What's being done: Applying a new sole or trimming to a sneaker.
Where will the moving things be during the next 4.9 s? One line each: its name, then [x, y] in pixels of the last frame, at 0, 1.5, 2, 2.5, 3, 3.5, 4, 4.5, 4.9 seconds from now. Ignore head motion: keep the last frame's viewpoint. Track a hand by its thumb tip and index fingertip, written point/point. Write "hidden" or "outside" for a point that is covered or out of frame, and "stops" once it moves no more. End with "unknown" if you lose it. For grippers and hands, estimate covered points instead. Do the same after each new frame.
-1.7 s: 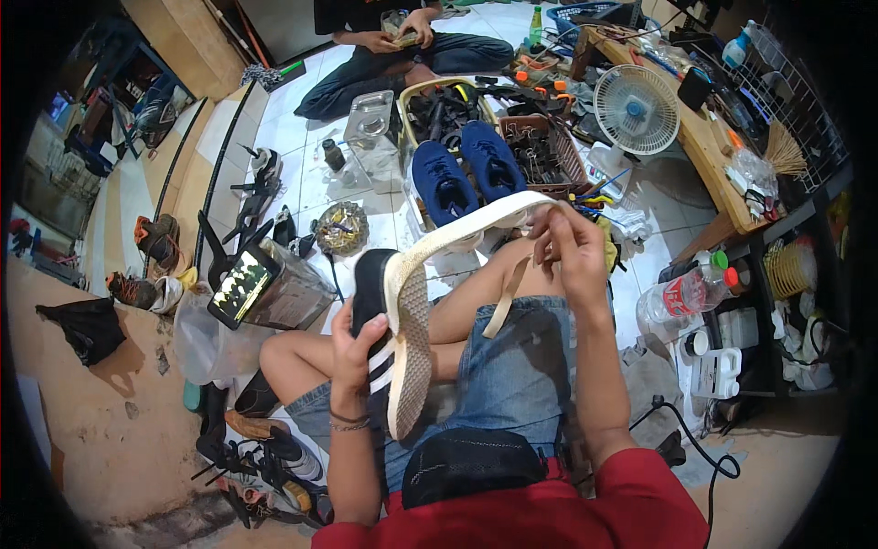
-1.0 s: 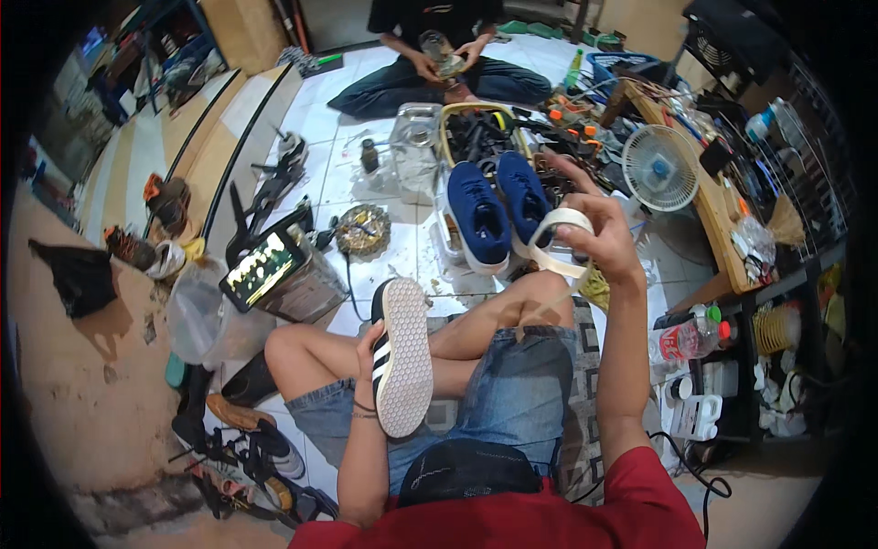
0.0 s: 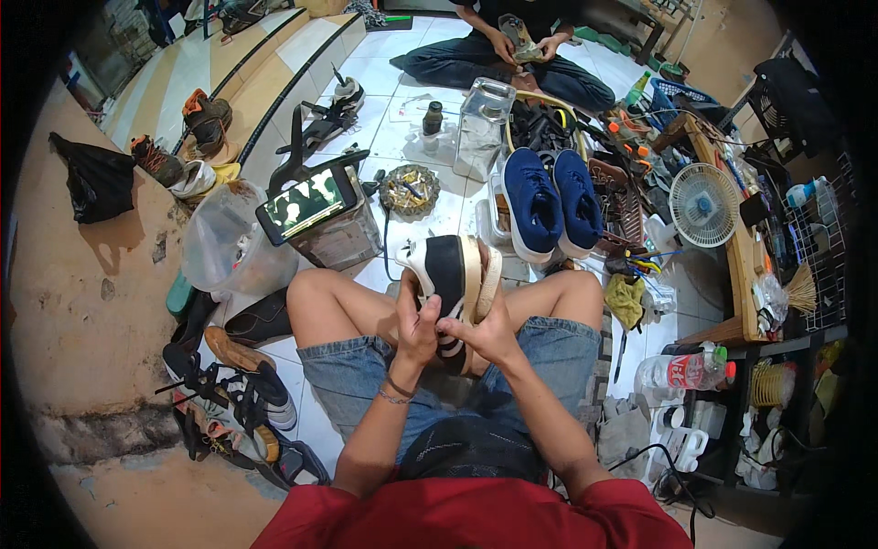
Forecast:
black striped sneaker with loose cream trim strip: [450, 291] [363, 66] [381, 127] [386, 119] stops
left hand: [437, 298]/[423, 260] [419, 303]/[427, 293] [412, 296]/[425, 292] [435, 293]/[438, 289] [446, 293]/[441, 284] [446, 301]/[437, 287] [455, 299]/[449, 269] [446, 291]/[440, 265] [435, 282]/[437, 268]
right hand: [439, 327]/[474, 247] [372, 47]/[380, 50] [389, 108]/[390, 121] [401, 86]/[412, 82] [486, 215]/[486, 216] [483, 277]/[481, 281] [460, 269]/[459, 265] [455, 277]/[458, 274] [455, 282]/[455, 281]

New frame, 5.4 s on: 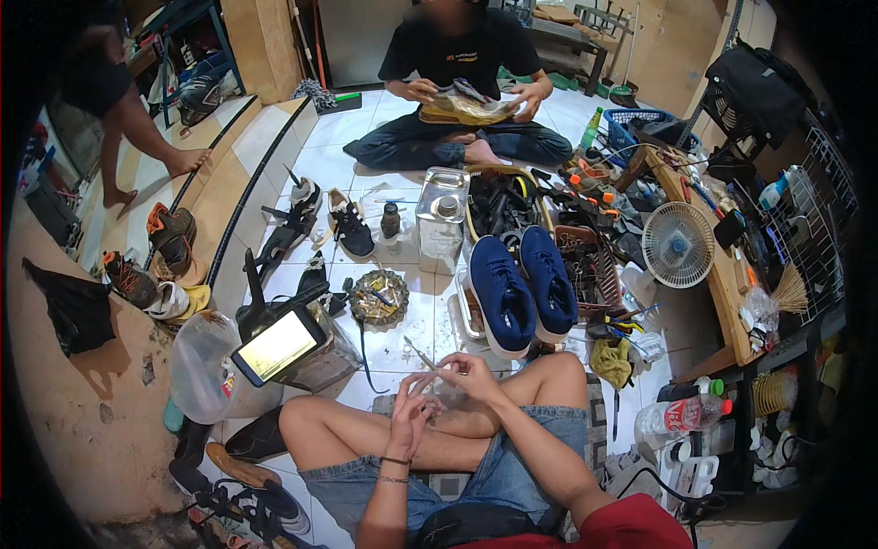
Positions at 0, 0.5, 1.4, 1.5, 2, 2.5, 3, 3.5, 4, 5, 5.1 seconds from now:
grey gum-soled sneaker with clamps attached: [230, 522] [230, 522] [230, 522] [230, 522] [230, 522] [249, 522] [244, 527] [215, 530] [188, 399] stops
black and white high-top sneaker: [283, 511] [283, 511] [283, 511] [283, 511] [283, 511] [283, 511] [283, 511] [283, 511] [283, 511] [254, 499] [255, 502]
left hand: [420, 395]/[423, 377] [425, 387]/[426, 369] [440, 386]/[425, 364] [420, 400]/[406, 380] [233, 533]/[232, 537] [286, 536]/[265, 538] [271, 540]/[252, 544] outside/[228, 542] [204, 420]/[183, 418] [277, 495]/[258, 503] [278, 498]/[254, 508]
right hand: [439, 372]/[440, 369] [447, 370]/[446, 367] [464, 372]/[465, 371] [461, 378]/[463, 377] [476, 357]/[488, 367] [485, 349]/[493, 362] [480, 355]/[482, 366] stops

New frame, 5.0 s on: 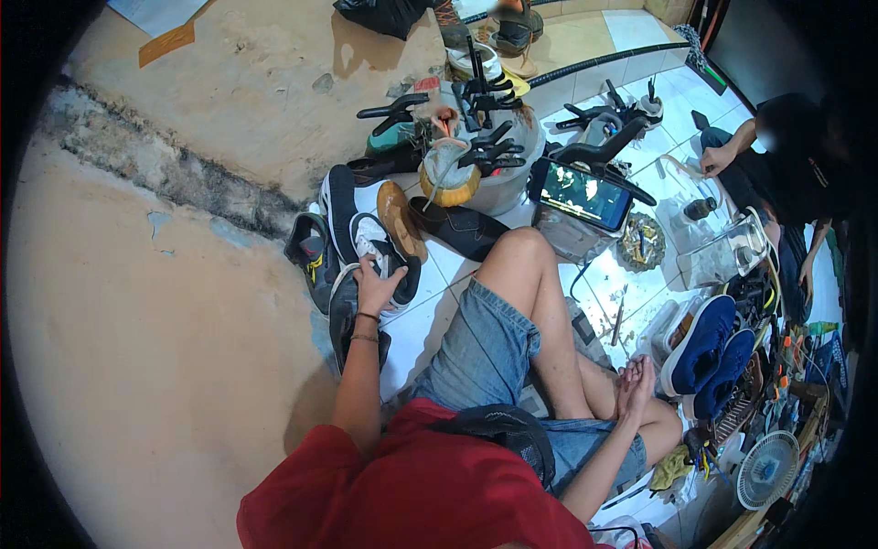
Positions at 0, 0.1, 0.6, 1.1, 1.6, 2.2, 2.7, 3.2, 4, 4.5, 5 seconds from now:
black and white high-top sneaker: [381, 255] [378, 257] [376, 272] [378, 281] [594, 367] [578, 397] [382, 303] [406, 303] [412, 288] stops
left hand: [403, 270]/[375, 259] [399, 272]/[366, 258] [355, 287]/[350, 271] [326, 295]/[336, 288] [482, 386]/[519, 344] [499, 475]/[561, 366] [357, 332]/[393, 280] [396, 328]/[396, 298] [360, 230]/[336, 212] [347, 233]/[318, 197] [359, 243]/[352, 210]
right hand: [650, 357]/[639, 360] [650, 359]/[639, 361] [649, 359]/[639, 359] [644, 357]/[636, 359] [596, 398]/[614, 350] [624, 406]/[600, 366] [541, 328]/[516, 330] [537, 334]/[530, 349] [693, 427]/[683, 428] [660, 430]/[641, 458] [671, 422]/[645, 450]

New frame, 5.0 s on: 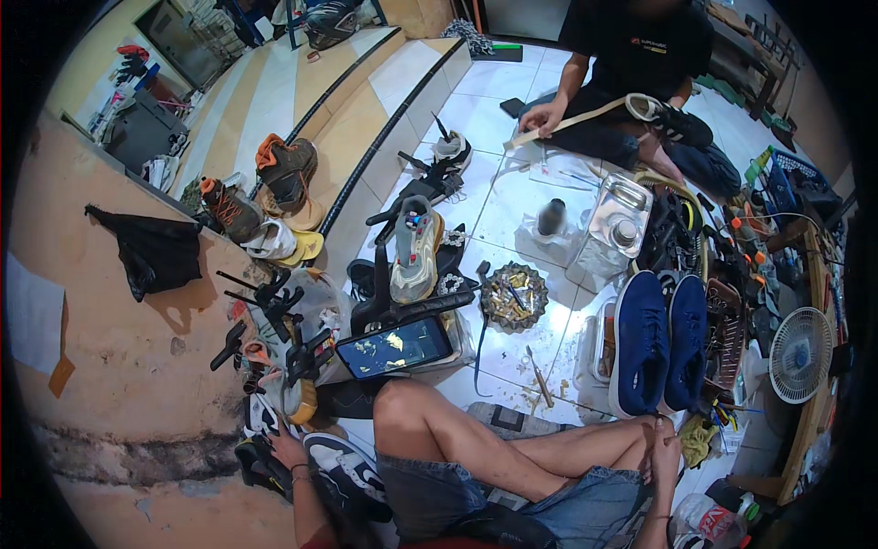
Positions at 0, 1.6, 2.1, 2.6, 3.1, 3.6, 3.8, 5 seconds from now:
black sneaker with white stripes and white sole: [444, 165] [444, 165] [444, 165] [444, 165] [444, 165] [442, 164] [444, 166] [412, 90]
large black spring clamp with red tips: [395, 213] [395, 213] [395, 213] [395, 213] [392, 211] [381, 192] [383, 199] [360, 154]
flat black rectangular pad: hidden hidden [413, 190] [413, 190] [421, 187] [407, 175] [410, 180] [378, 126]
black spring clamp with blue tips: [418, 165] [418, 165] [418, 165] [418, 165] [418, 165] [417, 151] [417, 156] [377, 77]
black bar clamp with orange tip: [444, 135] [444, 135] [444, 135] [444, 135] [444, 135] [456, 131] [453, 133] [435, 51]
left hand: [299, 438]/[275, 417] [354, 81]/[356, 88] [379, 211]/[378, 203] [398, 196]/[394, 209] [417, 196]/[418, 205] [404, 184]/[401, 190] [405, 189]/[400, 198] [385, 123]/[381, 119]
right hand: [662, 419]/[653, 457] [665, 428]/[663, 436] [685, 465]/[666, 462] [691, 442]/[678, 459] [692, 421]/[682, 440] unknown

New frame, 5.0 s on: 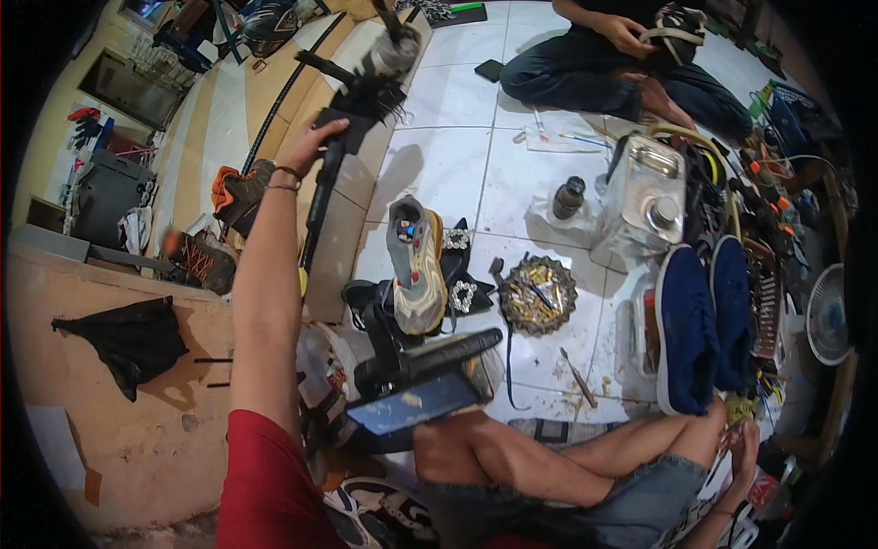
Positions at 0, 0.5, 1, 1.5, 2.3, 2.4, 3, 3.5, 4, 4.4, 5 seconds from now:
black sneaker with white stripes and white sole: [376, 77] outside hidden [652, 533] [600, 533] [598, 533] outside outside [620, 537] stops
large black spring clamp with red tips: [327, 172] [114, 356] hidden outside outside [540, 548] [530, 544] [498, 544] [494, 525] [492, 529] [502, 538]
flat black rectangular pad: [343, 129] [161, 109] outside [595, 540] [571, 534] [569, 532] [577, 522] [563, 547] [792, 363] [670, 311] [661, 328]
black spring clamp with blue tips: [329, 71] [370, 185] outside [656, 525] outside outside outside stops
black bar clamp with orange tip: [392, 25] [611, 148] hidden outside outside stops
left hand: [353, 122]/[348, 117] [179, 62]/[173, 31] outside [588, 530]/[598, 502] [544, 538]/[563, 509] [529, 537]/[548, 507] [510, 522]/[516, 506] [471, 521]/[472, 502] [462, 513]/[459, 492] [467, 521]/[462, 498] [486, 523]/[476, 501]
right hand: [749, 429]/[742, 430] [755, 463]/[747, 470] [678, 507]/[676, 505] [745, 488]/[737, 478] [638, 544]/[654, 504] [638, 544]/[654, 504] outside/[682, 530] outside/[575, 542] [792, 378]/[798, 364] [678, 317]/[689, 306] [625, 309]/[645, 280]

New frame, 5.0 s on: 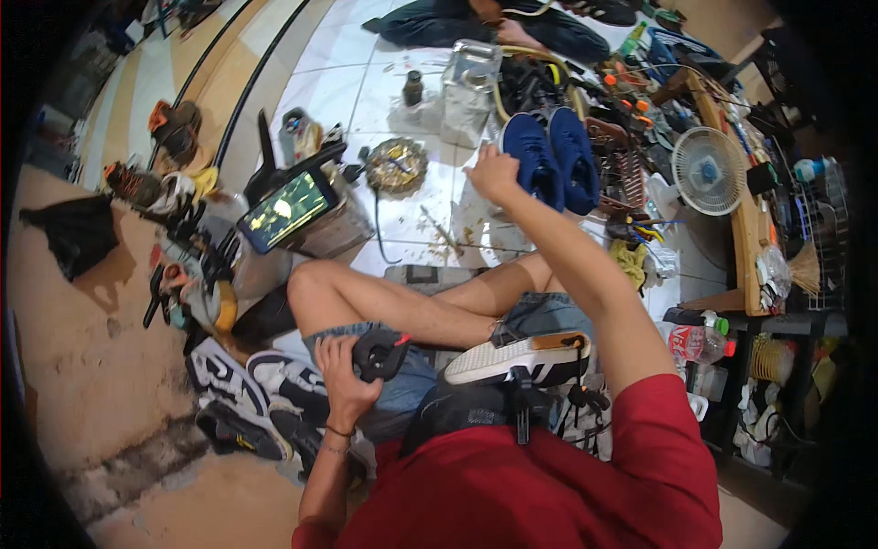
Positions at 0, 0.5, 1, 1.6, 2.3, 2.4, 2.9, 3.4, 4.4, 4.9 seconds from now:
black sneaker with white stripes and white sole: [519, 362] [519, 362] [516, 359] [514, 353] [531, 365] [533, 361] [537, 352] [533, 347] [541, 353] [557, 355]
large black spring clamp with red tips: [377, 355] [441, 267] [550, 94] hidden hidden hidden hidden hidden hidden hidden
black spring clamp with blue tips: [521, 401] [521, 401] [519, 391] [545, 369] [554, 392] [556, 388] [670, 316] [535, 78] hidden hidden
black bar clamp with orange tip: [584, 393] [584, 393] [591, 377] [590, 382] [603, 386] [603, 383] [604, 371] [600, 354] [609, 366] [597, 373]
left hand: [373, 374]/[354, 342] [471, 296]/[454, 250] [464, 398]/[464, 354] [486, 365]/[482, 343] [506, 392]/[518, 358] [507, 389]/[519, 354] [504, 371]/[510, 340] [504, 366]/[513, 339] [500, 367]/[504, 338] [546, 380]/[557, 332]
right hand: [464, 170]/[479, 147] [478, 285]/[469, 265] [545, 90]/[559, 88] [574, 411]/[568, 339] [583, 421]/[581, 361] [583, 409]/[580, 356] [728, 344]/[714, 313] [531, 75]/[533, 70] [610, 413]/[602, 365] [584, 368]/[585, 369]

